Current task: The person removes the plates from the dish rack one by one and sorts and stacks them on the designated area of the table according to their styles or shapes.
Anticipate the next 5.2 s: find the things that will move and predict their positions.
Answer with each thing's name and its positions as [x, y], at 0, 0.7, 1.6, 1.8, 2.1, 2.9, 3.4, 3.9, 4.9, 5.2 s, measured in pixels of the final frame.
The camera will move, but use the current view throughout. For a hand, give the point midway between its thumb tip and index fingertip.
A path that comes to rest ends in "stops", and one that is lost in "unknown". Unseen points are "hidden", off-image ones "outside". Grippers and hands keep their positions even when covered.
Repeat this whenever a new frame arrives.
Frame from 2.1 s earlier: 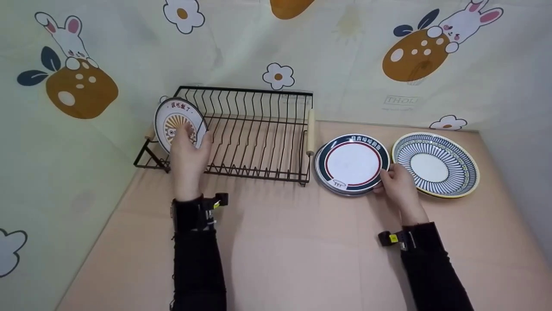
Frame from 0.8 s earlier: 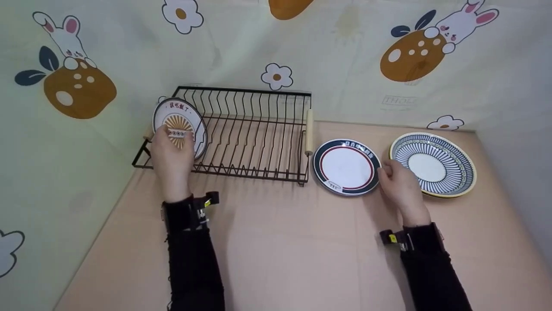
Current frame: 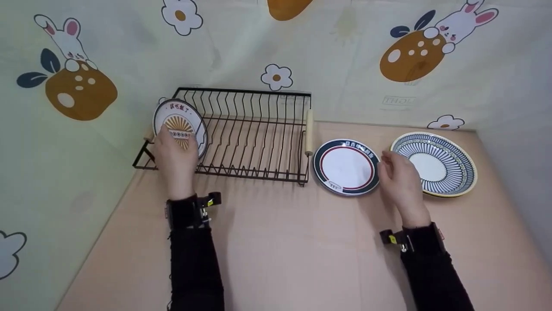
left hand: [174, 132] [173, 130] [170, 129] [172, 131] [174, 137] [176, 142] [155, 132] [154, 134] [157, 141] [153, 137]
right hand: [379, 160] [376, 162] [376, 165] [376, 165] [374, 166] [370, 167] [369, 167] [368, 167] [357, 169] [357, 169]

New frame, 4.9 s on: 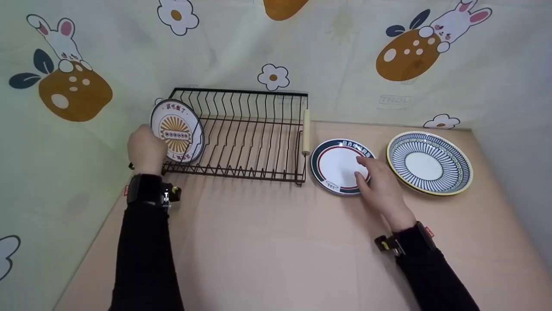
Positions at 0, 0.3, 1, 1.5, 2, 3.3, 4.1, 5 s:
white plate with yellow sunburst and red characters: [176, 131] [172, 126] [173, 105] [200, 103] [225, 110] [266, 116] [293, 129] [323, 150]
left hand: [153, 142] [149, 138] [145, 124] [169, 124] [193, 128] [231, 132] [255, 140] [282, 154]

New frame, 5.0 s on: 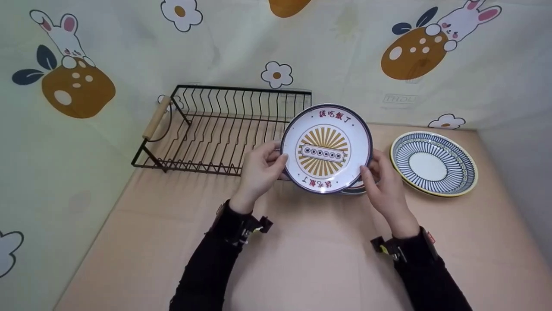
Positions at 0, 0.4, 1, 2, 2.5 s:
white plate with yellow sunburst and red characters: [326, 149] [333, 152] [355, 145] [353, 157] hidden
right hand: [360, 161] [369, 161] [387, 156] [385, 166] unknown

